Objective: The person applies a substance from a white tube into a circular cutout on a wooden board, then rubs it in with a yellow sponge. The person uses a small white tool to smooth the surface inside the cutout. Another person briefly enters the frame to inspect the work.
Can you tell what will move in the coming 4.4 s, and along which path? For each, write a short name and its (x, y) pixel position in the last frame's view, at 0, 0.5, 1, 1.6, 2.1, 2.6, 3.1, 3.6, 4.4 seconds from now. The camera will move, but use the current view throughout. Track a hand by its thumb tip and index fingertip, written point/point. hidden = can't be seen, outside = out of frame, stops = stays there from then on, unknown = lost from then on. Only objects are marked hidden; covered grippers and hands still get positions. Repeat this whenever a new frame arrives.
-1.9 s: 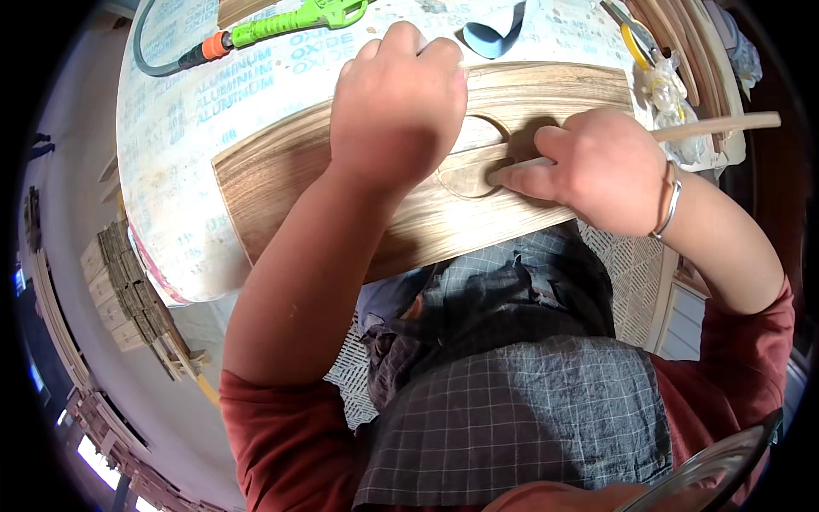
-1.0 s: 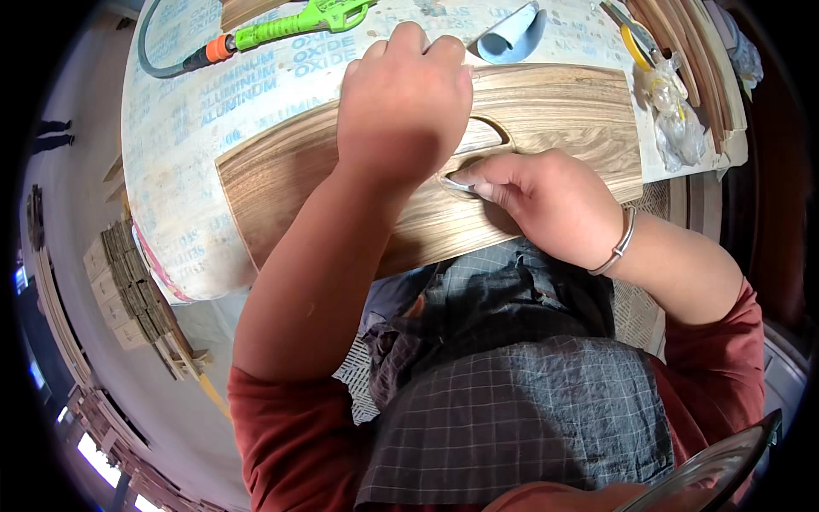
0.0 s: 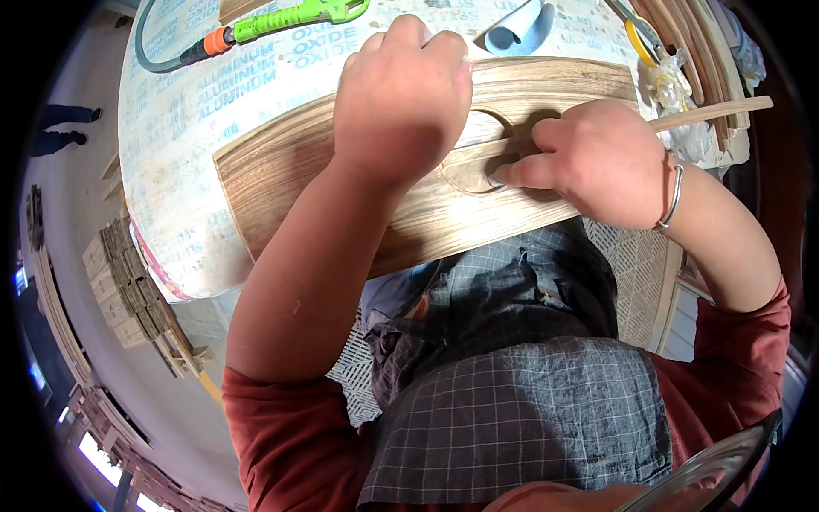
wooden stick wrapped in white sandpaper: (646, 128) (579, 195) (604, 169) (645, 97) (528, 200) (518, 213) (606, 155) (529, 258) hidden
left hand: (462, 71)/(450, 63) (463, 70)/(450, 64) (463, 68)/(455, 62) (461, 69)/(452, 65) (458, 72)/(447, 61) (437, 73)/(435, 55) (571, 214)/(564, 207) (513, 285)/(520, 246) (412, 258)/(407, 235)
right hand: (546, 174)/(514, 169) (496, 184)/(487, 186) (505, 190)/(489, 186) (548, 170)/(510, 170) (497, 187)/(482, 194) (513, 192)/(483, 188) (657, 122)/(623, 105) (539, 254)/(526, 254) (500, 244)/(502, 200)

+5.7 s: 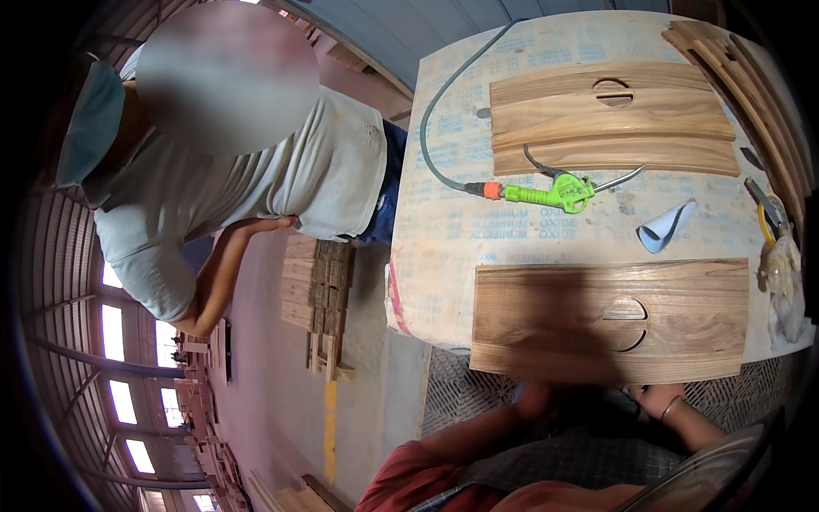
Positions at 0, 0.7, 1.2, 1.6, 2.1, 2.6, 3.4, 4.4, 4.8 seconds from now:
left hand: (561, 383)/(565, 378) (573, 379)/(581, 358) (575, 382)/(586, 360) (574, 374)/(581, 352) (574, 377)/(581, 355) (569, 378)/(578, 363) (569, 381)/(575, 361) (566, 378)/(572, 359) (568, 377)/(578, 354)
right hand: (630, 386)/(638, 364) (646, 452)/(642, 427) unknown

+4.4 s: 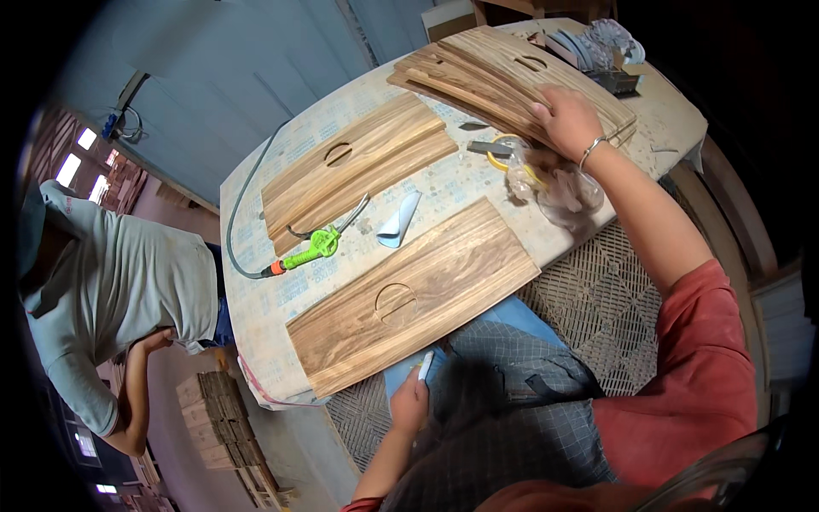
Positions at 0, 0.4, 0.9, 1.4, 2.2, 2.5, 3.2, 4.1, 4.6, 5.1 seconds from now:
wooden stick wrapped in white sandpaper: (425, 367) (430, 364) (435, 359) (433, 362) (432, 359) (432, 360) (424, 365) (422, 371) (418, 386) (295, 356)
wooden board with circular cutout: (529, 69) (535, 74) (484, 135) (383, 286) (395, 283) (398, 292) (400, 299) (497, 185) (565, 96) (612, 146)
left hand: (422, 381)/(419, 365) (429, 381)/(423, 359) (431, 378)/(426, 361) (430, 378)/(424, 360) (429, 375)/(425, 358) (429, 375)/(425, 357) (422, 379)/(419, 363) (421, 383)/(417, 365) (417, 397)/(414, 381) (362, 346)/(379, 333)
right hand: (535, 106)/(542, 99) (535, 95)/(536, 71) (510, 180)/(486, 152) (404, 316)/(396, 295) (419, 294)/(425, 279) (410, 310)/(423, 299) (423, 346)/(415, 308) (522, 239)/(532, 201) (558, 112)/(556, 97) (410, 250)/(408, 241)

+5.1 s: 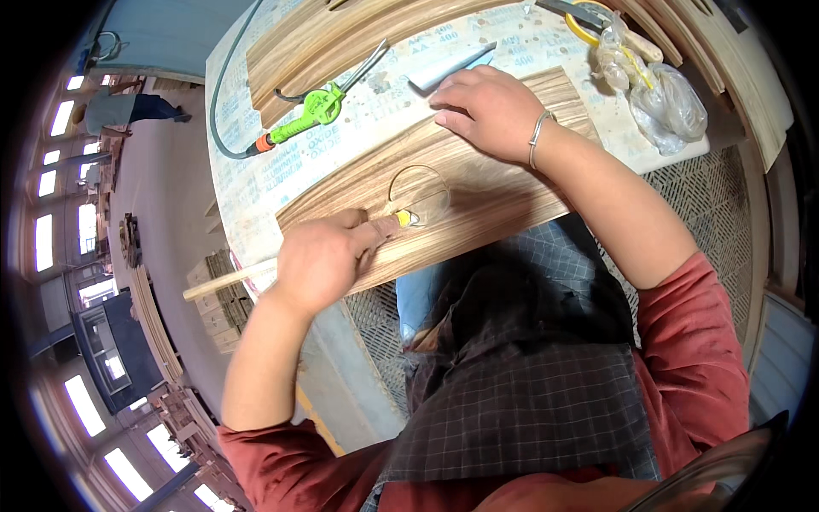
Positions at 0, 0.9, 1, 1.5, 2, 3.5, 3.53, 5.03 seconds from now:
wooden stick wrapped in white sandpaper: (282, 262) (316, 285) (333, 287) (327, 301) (361, 293) (347, 292) (340, 293) (328, 276)
left hand: (369, 243)/(392, 226) (388, 249)/(412, 226) (398, 250)/(424, 222) (385, 261)/(410, 226) (413, 250)/(428, 207) (407, 240)/(419, 206) (400, 244)/(413, 208) (393, 239)/(401, 223)
right hand: (443, 115)/(441, 102) (437, 121)/(445, 119) (437, 121)/(444, 119) (439, 120)/(447, 118) (429, 128)/(438, 112) (434, 128)/(440, 111) stops

